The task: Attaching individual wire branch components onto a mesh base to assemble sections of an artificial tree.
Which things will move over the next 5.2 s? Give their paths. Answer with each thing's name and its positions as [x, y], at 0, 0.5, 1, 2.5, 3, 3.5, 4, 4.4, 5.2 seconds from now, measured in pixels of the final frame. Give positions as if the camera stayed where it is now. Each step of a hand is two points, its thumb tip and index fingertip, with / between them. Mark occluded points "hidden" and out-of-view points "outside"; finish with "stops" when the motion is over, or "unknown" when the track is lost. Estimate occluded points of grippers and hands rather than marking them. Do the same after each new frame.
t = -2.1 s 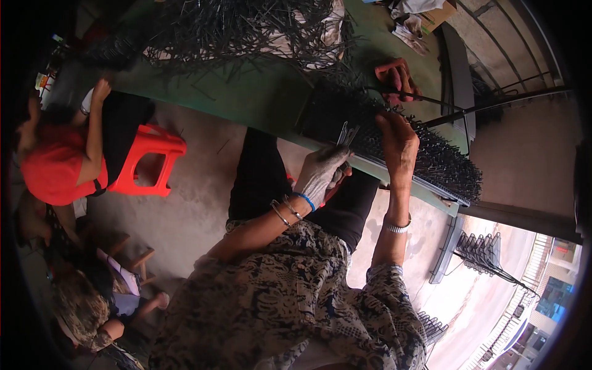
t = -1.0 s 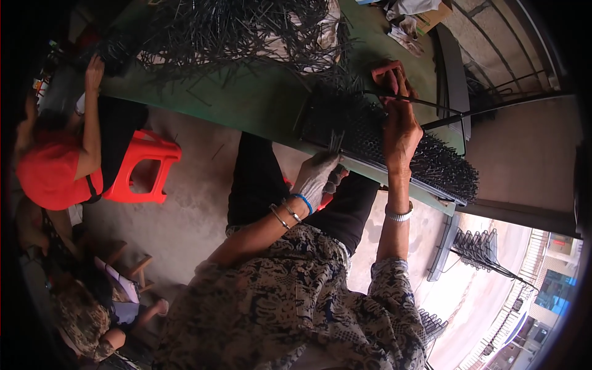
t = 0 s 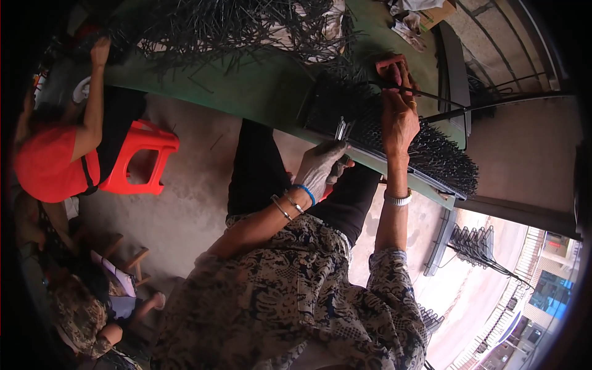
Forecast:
small bunch of dark wire pieces: [342, 130] [344, 131] [339, 128] [352, 137] [333, 131] [334, 128] [336, 129] [333, 130] [331, 126]
left hand: [342, 144]/[346, 146] [342, 142]/[347, 146] [340, 135]/[346, 144] [354, 151]/[355, 156] [337, 142]/[344, 149] [340, 139]/[348, 147] [336, 137]/[344, 146] [333, 138]/[338, 146] [335, 135]/[341, 141]
right hand: [387, 97]/[388, 94] [373, 121]/[370, 122] [395, 96]/[394, 95] [372, 115]/[369, 117] [398, 97]/[399, 95] [380, 109]/[381, 100] [390, 103]/[388, 103] [382, 96]/[383, 91] [367, 114]/[365, 111]

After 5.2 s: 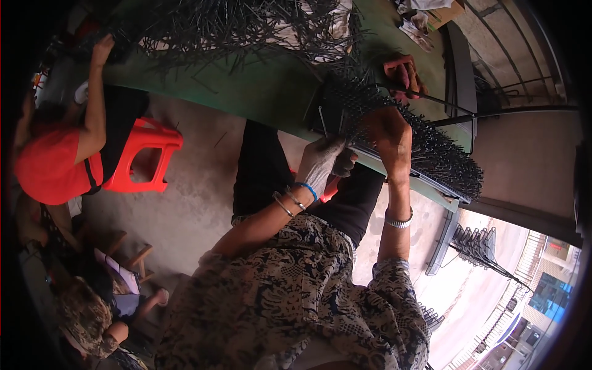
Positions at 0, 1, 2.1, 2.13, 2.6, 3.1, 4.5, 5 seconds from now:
left hand: [343, 138]/[348, 143] [339, 139]/[347, 146] [342, 142]/[351, 148] [342, 142]/[351, 148] [341, 138]/[352, 151] [343, 140]/[356, 156] [343, 150]/[349, 156] [336, 142]/[344, 151]
right hand: [375, 118]/[374, 114] [369, 109]/[369, 104] [373, 95]/[373, 92] [372, 96]/[373, 92] [384, 100]/[384, 97] [382, 90]/[381, 88] [370, 92]/[370, 91] [375, 85]/[380, 84]

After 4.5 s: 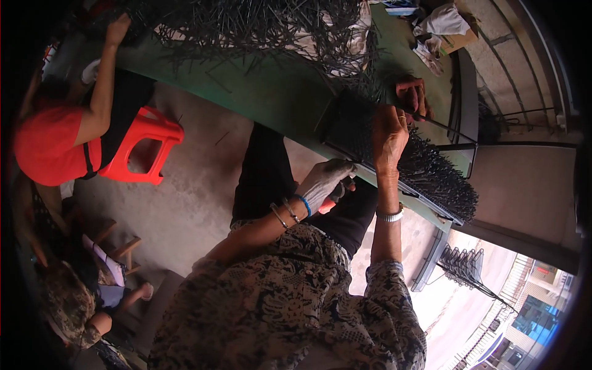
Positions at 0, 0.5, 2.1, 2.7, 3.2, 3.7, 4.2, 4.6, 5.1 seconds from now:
left hand: [348, 164]/[353, 170] [343, 155]/[349, 165] [268, 86]/[259, 91] [269, 86]/[260, 90] [271, 84]/[262, 90] stops
right hand: [381, 110]/[381, 109] [386, 104]/[391, 104] [359, 86]/[366, 92] [340, 76]/[359, 88] [346, 79]/[359, 83] [348, 82]/[366, 89] [359, 89]/[369, 93] [362, 90]/[368, 91] [371, 90]/[375, 89]

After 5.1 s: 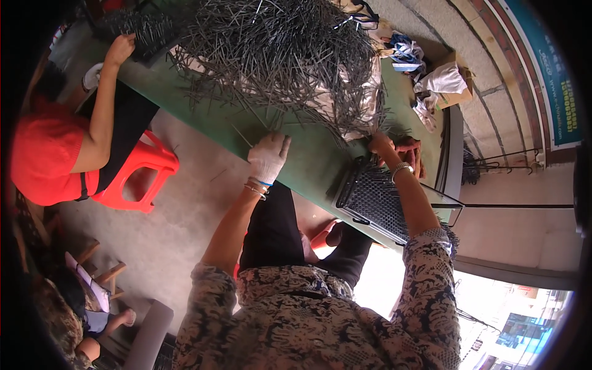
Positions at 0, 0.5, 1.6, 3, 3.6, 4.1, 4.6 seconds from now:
left hand: [288, 138]/[278, 142] [286, 139]/[275, 143] [280, 145]/[273, 147] stops
right hand: [369, 146]/[372, 144] [376, 142]/[381, 142] [371, 100]/[382, 106] [367, 106]/[373, 107] [378, 111]/[384, 109] [382, 103]/[391, 103] [326, 95]/[356, 96]

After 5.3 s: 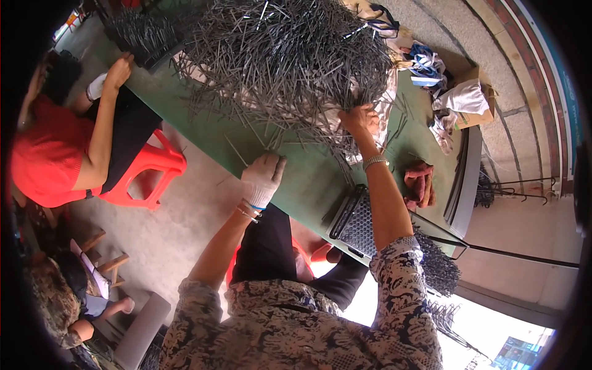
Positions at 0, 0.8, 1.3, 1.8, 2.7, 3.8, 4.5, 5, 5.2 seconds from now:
thick bundle of dark wire pieces: [354, 102] [358, 104] [371, 116] [356, 127] [359, 113] [335, 99] [335, 142] [334, 151] [329, 147]
left hand: [278, 163]/[278, 160] [349, 107]/[345, 114] [380, 103]/[384, 111] [359, 98]/[366, 106] [346, 79]/[347, 88] [347, 110]/[344, 109] [342, 152]/[336, 138] [341, 159]/[336, 146] [340, 156]/[333, 146]
right hand: [335, 114]/[375, 105] [363, 115]/[367, 115] [365, 118]/[375, 107] [362, 128]/[381, 106] [397, 161]/[402, 167] [331, 133]/[365, 99] [341, 122]/[344, 116] [371, 122]/[346, 125] [405, 116]/[380, 121]

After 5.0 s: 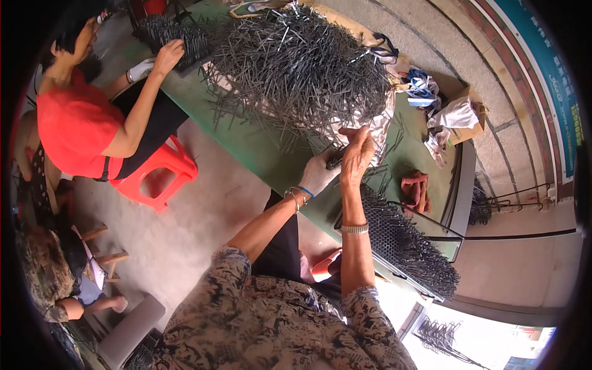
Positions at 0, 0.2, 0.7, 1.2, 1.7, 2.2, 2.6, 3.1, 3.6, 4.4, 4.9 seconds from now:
thick bundle of dark wire pieces: [336, 157] [332, 155] [318, 145] [324, 153] [322, 163] [313, 167] [316, 168] [317, 183] [337, 206] [345, 242] [345, 240]
left hand: [342, 164]/[338, 154] [341, 162]/[335, 155] [329, 152]/[328, 147] [334, 163]/[326, 146] [333, 170]/[326, 158] [320, 168]/[323, 162] [323, 175]/[320, 164] [315, 159]/[317, 164] [349, 205]/[352, 209] [358, 237]/[364, 242] [358, 244]/[359, 246]
right hand: [367, 127]/[346, 132] [394, 120]/[374, 127] [336, 128]/[327, 135] [337, 134]/[327, 133] [339, 144]/[326, 147] [316, 146]/[319, 145] [347, 149]/[334, 145] [402, 180]/[363, 156] [378, 201]/[358, 193] [363, 225]/[364, 227] [369, 230]/[361, 232]

